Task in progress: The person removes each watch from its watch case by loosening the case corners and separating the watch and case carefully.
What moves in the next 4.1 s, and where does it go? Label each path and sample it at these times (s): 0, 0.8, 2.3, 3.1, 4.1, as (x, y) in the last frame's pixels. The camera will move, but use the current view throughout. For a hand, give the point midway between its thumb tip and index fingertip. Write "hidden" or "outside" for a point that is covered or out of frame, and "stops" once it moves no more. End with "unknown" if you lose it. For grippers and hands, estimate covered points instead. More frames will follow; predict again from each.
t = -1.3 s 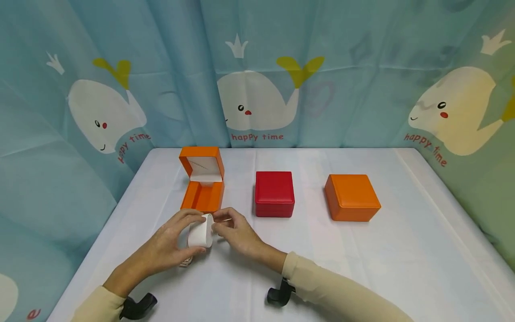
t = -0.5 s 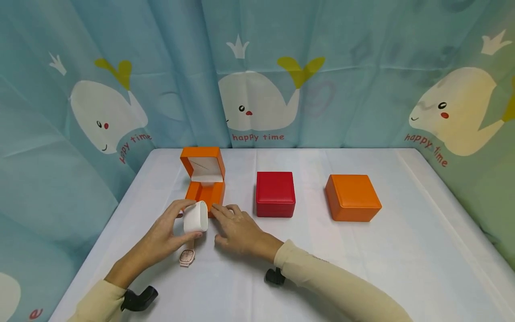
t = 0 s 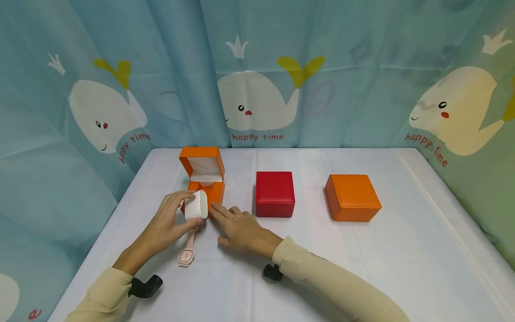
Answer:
white watch cushion: (196, 206) (198, 200) (202, 197) stops
left hand: (196, 211) (197, 203) (203, 202) stops

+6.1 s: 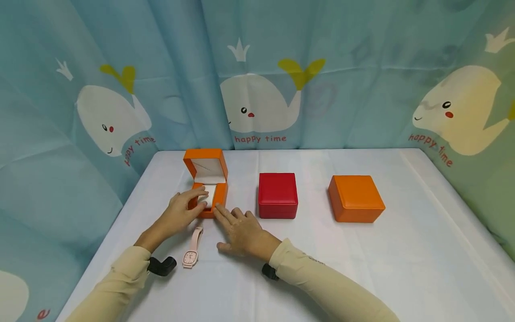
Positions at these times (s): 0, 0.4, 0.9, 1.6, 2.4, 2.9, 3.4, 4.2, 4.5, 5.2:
left hand: (205, 196) (191, 171) (195, 152) (211, 148) (212, 157) (211, 162) (211, 161) (211, 166) (211, 169) (212, 172)

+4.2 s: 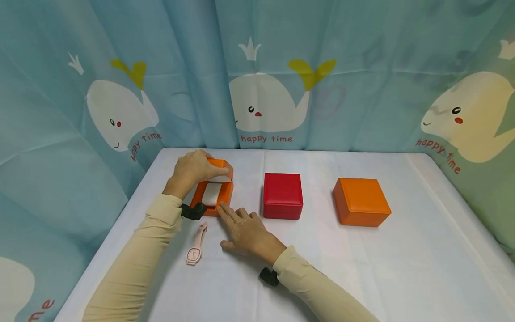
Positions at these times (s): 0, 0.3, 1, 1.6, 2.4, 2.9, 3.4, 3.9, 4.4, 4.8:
left hand: (217, 165) (217, 168) (218, 170) (218, 169) (218, 173) (218, 177) (218, 178) (217, 180) (217, 184) (217, 185)

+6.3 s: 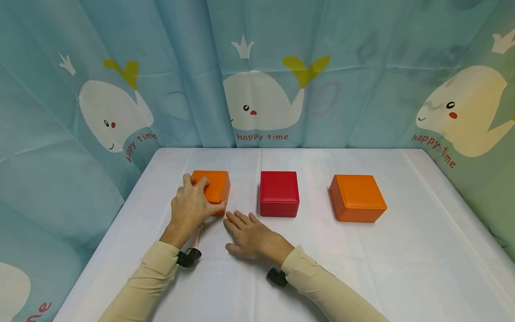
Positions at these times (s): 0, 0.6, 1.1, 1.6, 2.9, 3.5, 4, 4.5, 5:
left hand: (214, 193) (211, 199) (210, 200) (211, 200) (211, 196) (225, 193) (252, 195) (263, 199) (267, 199)
right hand: (225, 233) (225, 238) (230, 247) (243, 251) (252, 259) (253, 243) (266, 214) (282, 188) (280, 193)

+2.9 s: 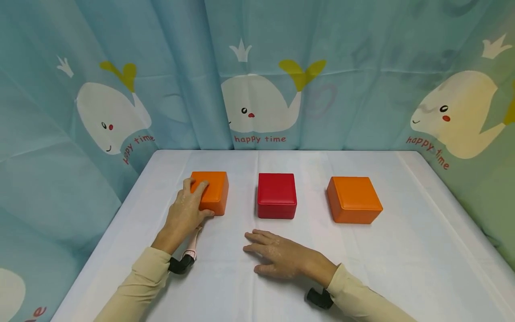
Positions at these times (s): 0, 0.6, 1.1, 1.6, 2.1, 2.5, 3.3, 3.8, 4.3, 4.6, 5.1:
left hand: (209, 197) (223, 194) (250, 196) (261, 201) (265, 201) stops
right hand: (250, 260) (251, 244) (264, 216) (280, 190) (278, 195) (277, 195) (276, 192) (275, 189) (276, 184) (276, 180) (277, 172)

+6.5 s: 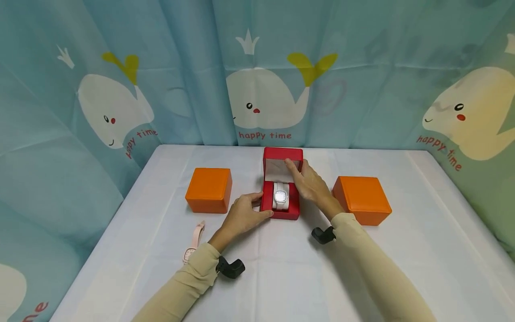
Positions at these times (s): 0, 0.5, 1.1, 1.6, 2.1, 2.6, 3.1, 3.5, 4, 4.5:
right hand: (293, 160) (294, 177) (293, 190) (280, 195) (279, 195) (278, 195) (278, 195) (277, 194) (278, 190) (276, 202)

